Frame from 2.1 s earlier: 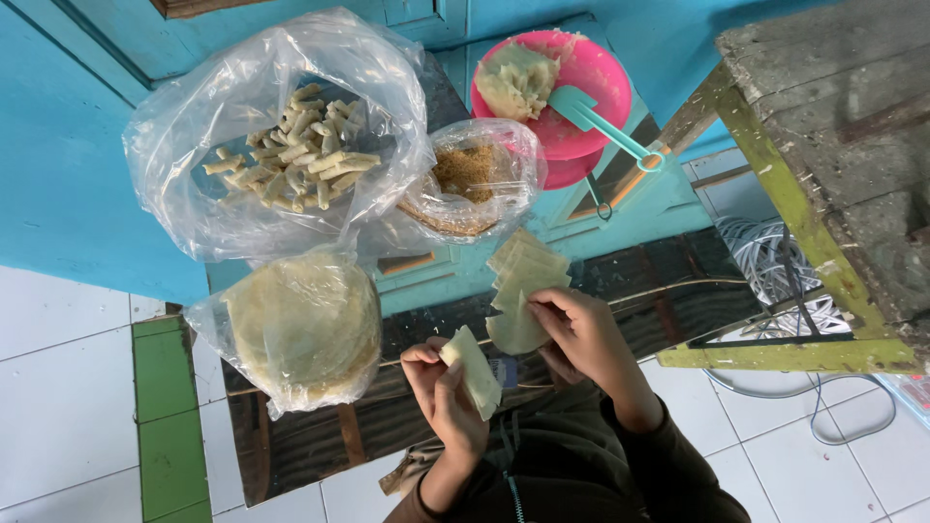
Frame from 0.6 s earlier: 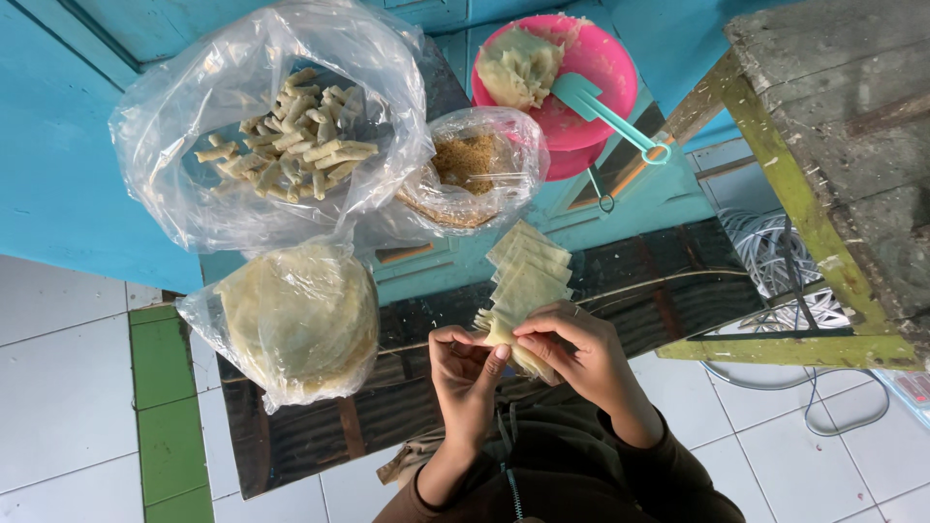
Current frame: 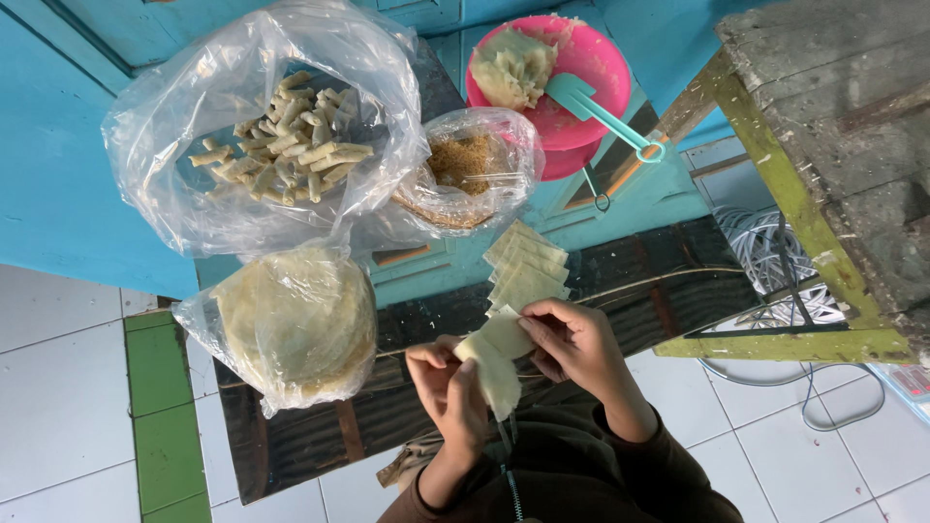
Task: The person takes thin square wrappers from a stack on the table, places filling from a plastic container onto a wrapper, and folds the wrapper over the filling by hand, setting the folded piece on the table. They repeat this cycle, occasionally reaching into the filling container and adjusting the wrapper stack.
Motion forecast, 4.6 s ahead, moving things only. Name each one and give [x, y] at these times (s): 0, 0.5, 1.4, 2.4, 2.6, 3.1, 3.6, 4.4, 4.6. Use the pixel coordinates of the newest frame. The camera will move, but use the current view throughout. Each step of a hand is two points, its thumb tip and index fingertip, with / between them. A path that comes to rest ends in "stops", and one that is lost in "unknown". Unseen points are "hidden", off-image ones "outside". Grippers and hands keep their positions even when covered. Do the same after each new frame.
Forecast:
stack of thin pale wrappers: [491, 375] [468, 377] [487, 364] [501, 348] [504, 350] [507, 350] [508, 349] [502, 342] [509, 356]
thin pale wrapper: [509, 333] [522, 305] [528, 297] stops
left hand: [472, 365]/[443, 360] [448, 377]/[424, 369] [471, 354]/[446, 349] [503, 353]/[475, 346] [500, 355]/[473, 351] [504, 354]/[477, 348] [507, 352]/[474, 350] [508, 359]/[478, 361] [498, 361]/[463, 359]
right hand: [525, 328]/[520, 324] [541, 300]/[549, 281] [673, 238]/[685, 217] [517, 359]/[518, 336] [524, 354]/[518, 339] [524, 347]/[521, 340] [526, 346]/[522, 339] [526, 354]/[525, 344] [554, 316]/[547, 316]

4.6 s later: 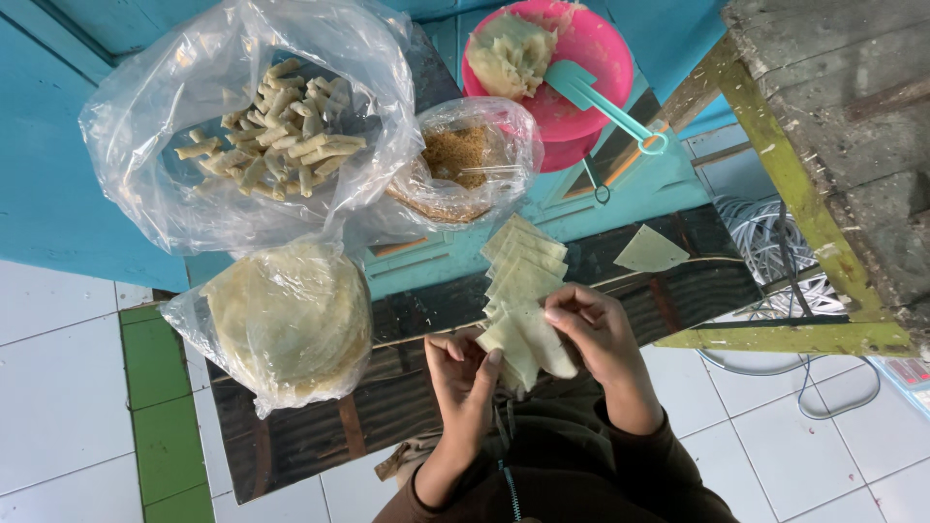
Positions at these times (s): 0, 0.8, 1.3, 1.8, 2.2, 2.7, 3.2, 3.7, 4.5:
stack of thin pale wrappers: [507, 352] [469, 361] [476, 359] [510, 348] [461, 363] [466, 363] [510, 343] [516, 351] [472, 361]
thin pale wrapper: [545, 340] [517, 313] [522, 302] [524, 298] [524, 298] hidden hidden hidden hidden
thin pale wrapper: hidden hidden hidden hidden [548, 300] [526, 321] [540, 296] [540, 296] hidden
left hand: [496, 356]/[461, 355] [453, 363]/[425, 363] [465, 354]/[435, 356] [502, 350]/[470, 345] [444, 367]/[418, 361] [449, 365]/[422, 357] [505, 350]/[471, 336] [505, 351]/[475, 347] [451, 360]/[426, 352]
right hand: [553, 310]/[546, 310] [534, 300]/[534, 272] [539, 288]/[552, 253] [526, 338]/[519, 327] [572, 293]/[564, 285] [541, 307]/[550, 283] [533, 333]/[526, 320] [538, 328]/[533, 320] [557, 315]/[550, 304]

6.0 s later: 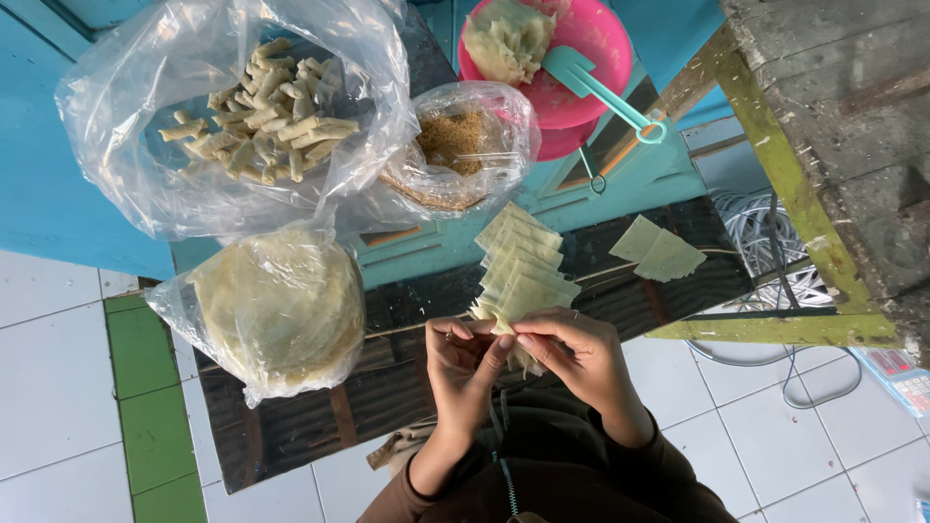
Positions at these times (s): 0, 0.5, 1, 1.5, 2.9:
stack of thin pale wrappers: [506, 333] [498, 333] [470, 356] [460, 356] [455, 348]
thin pale wrapper: hidden hidden [533, 306] [519, 333] [528, 297]
left hand: [504, 342]/[468, 334] [502, 345]/[464, 340] [452, 358]/[422, 352] [442, 356]/[415, 354] [437, 348]/[414, 339]
right hand: [524, 339]/[520, 324] [518, 349]/[521, 332] [573, 288]/[562, 288] [532, 316]/[532, 303] [536, 314]/[551, 306]

